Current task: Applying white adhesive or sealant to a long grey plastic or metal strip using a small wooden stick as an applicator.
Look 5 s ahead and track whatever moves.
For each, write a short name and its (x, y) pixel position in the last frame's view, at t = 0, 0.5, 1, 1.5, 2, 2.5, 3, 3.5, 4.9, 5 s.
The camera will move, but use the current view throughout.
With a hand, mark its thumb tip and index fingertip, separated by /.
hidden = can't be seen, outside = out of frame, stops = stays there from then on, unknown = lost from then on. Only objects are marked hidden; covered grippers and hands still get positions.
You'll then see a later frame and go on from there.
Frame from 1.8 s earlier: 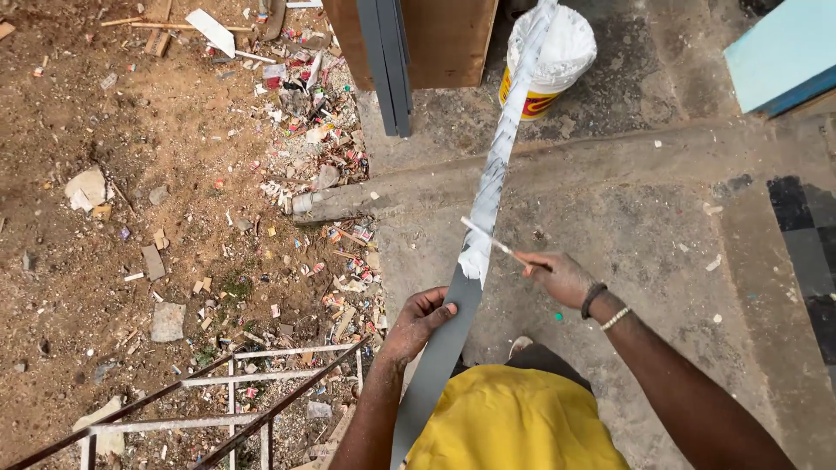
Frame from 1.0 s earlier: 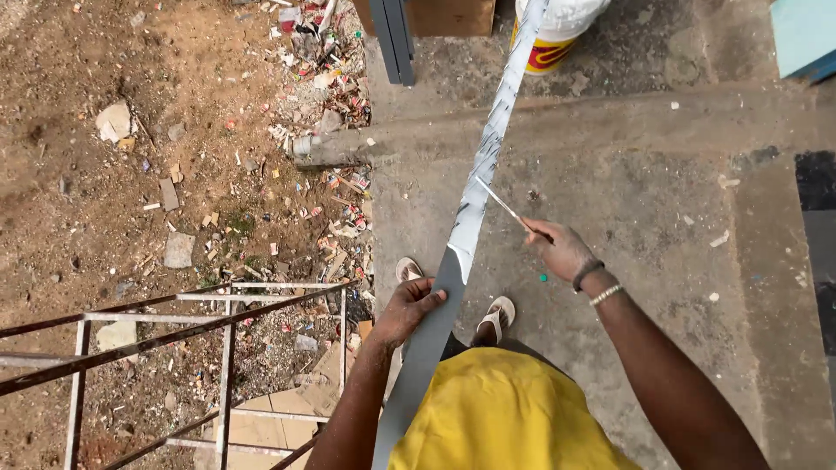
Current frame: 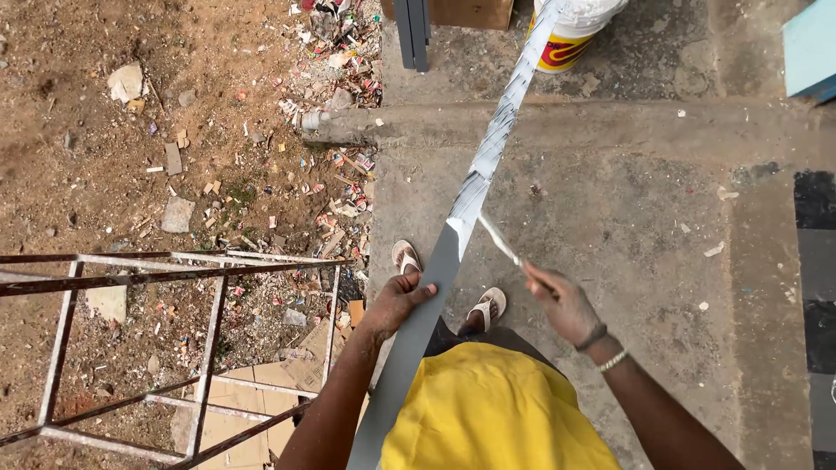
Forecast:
long grey strip coated with white adhesive: (462, 219) (468, 230) (443, 238) (434, 230) (425, 226) (430, 230) (427, 201) (450, 153) (414, 2) outside
small wooden applicator stick: (512, 256) (462, 267) (489, 267) (433, 272) (477, 260) (427, 257) (482, 232) (485, 198) (422, 62) (400, 48)
left hand: (433, 288)/(438, 283) (431, 310)/(437, 306) (413, 307)/(420, 302) (398, 309)/(407, 304) (392, 297)/(402, 296) (398, 292)/(414, 280) (400, 265)/(414, 260) (405, 243)/(422, 234) (362, 54)/(391, 56) (348, 44)/(380, 45)
right hand: (529, 285)/(522, 263) (493, 289)/(476, 272) (508, 298)/(501, 278) (456, 294)/(446, 277) (490, 292)/(486, 271) (442, 293)/(440, 271) (495, 266)/(493, 250) (507, 212)/(496, 205) (448, 85)/(441, 77) (421, 80)/(417, 69)

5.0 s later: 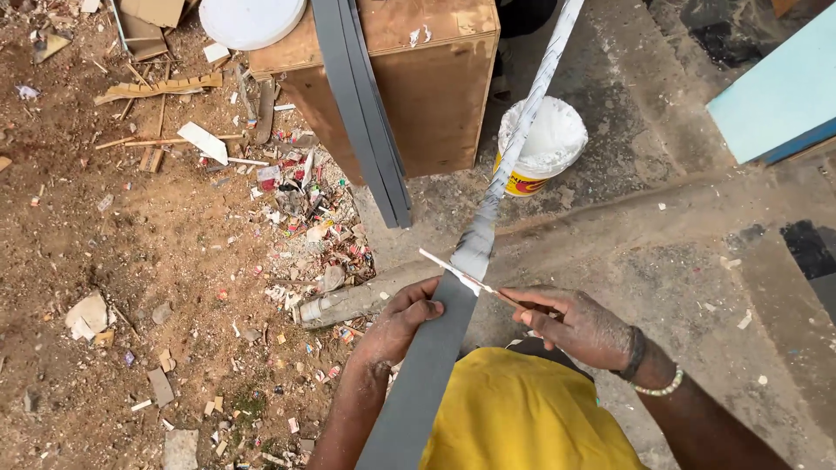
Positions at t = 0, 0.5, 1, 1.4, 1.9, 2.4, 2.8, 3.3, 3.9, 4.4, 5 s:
long grey strip coated with white adhesive: (478, 235) (457, 225) (498, 240) (540, 232) (563, 220) (529, 192) (525, 172) (551, 158) (544, 153) (533, 163) (505, 160)
small wooden applicator stick: (481, 285) (524, 274) (507, 270) (600, 289) (562, 255) (579, 237) (542, 209) (588, 199) (590, 242) (559, 216) (546, 266)
left hand: (439, 309)/(458, 286) (432, 310)/(447, 284) (463, 327)/(480, 291) (522, 311)/(526, 289) (553, 301)/(552, 274) (520, 267)/(522, 237) (520, 248)/(521, 216) (552, 257)/(545, 230) (540, 254)/(533, 224) (524, 254)/(525, 240) (482, 251)/(492, 237)
right hand: (525, 321)/(503, 298) (557, 317)/(545, 289) (542, 312)/(525, 286) (638, 326)/(612, 301) (600, 291)/(572, 272) (611, 264)/(597, 251) (572, 240)/(557, 227) (621, 214)/(605, 206) (623, 262)/(603, 245) (585, 227)/(574, 222) (578, 292)/(567, 273)

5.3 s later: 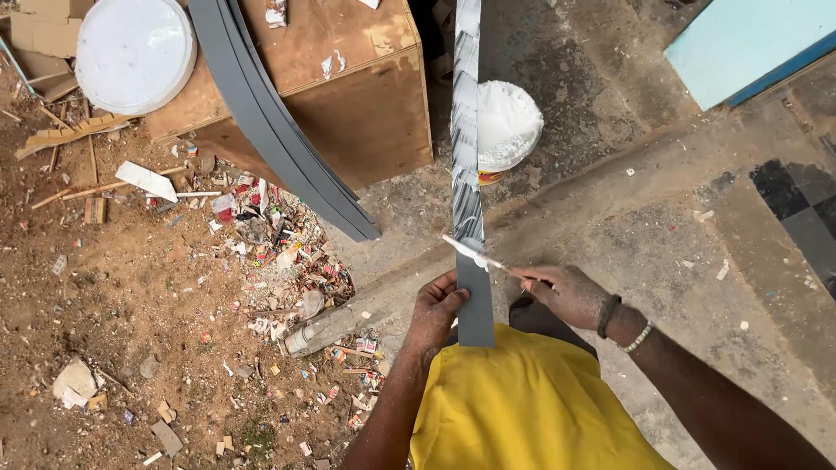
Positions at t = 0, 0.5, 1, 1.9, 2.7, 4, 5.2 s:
long grey strip coated with white adhesive: (465, 176) (463, 156) (482, 157) (476, 162) (590, 103) (559, 125) (547, 145)
small wooden applicator stick: (492, 262) (517, 270) (503, 260) (511, 287) (648, 289) (643, 339) (662, 350)
left hand: (464, 295)/(472, 274) (451, 276)/(458, 262) (467, 283)/(472, 256) (469, 279)/(476, 262) (580, 257)/(595, 255) (555, 197)/(587, 201) (541, 212)/(571, 217)
right hand: (528, 279)/(517, 264) (555, 298)/(540, 278) (527, 291)/(515, 271) (532, 320)/(525, 294) (627, 300)/(620, 308) (680, 365)/(652, 327) (686, 369)/(664, 343)

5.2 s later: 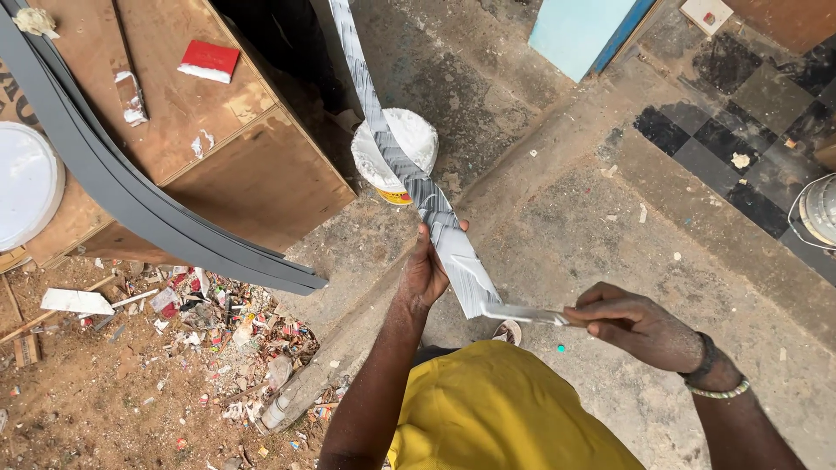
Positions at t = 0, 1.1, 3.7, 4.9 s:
small wooden applicator stick: (549, 317) (518, 297) (447, 200) hidden
left hand: (421, 227)/(453, 221) (416, 237)/(444, 228) (407, 222)/(432, 213) (660, 130)/(659, 131)
right hand: (581, 326)/(559, 309) (558, 295)/(535, 287) (580, 459)/(582, 464) (760, 352)/(770, 350)

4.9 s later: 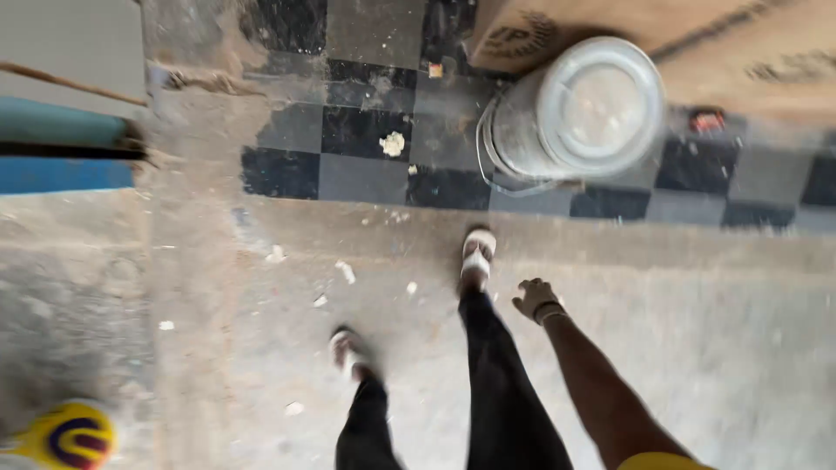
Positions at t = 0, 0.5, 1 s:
grey lidded bucket with wire handle: (575, 115) (575, 115) (516, 166)
right hand: (515, 305)/(524, 289) (492, 204)/(506, 174) (495, 182)/(499, 189)

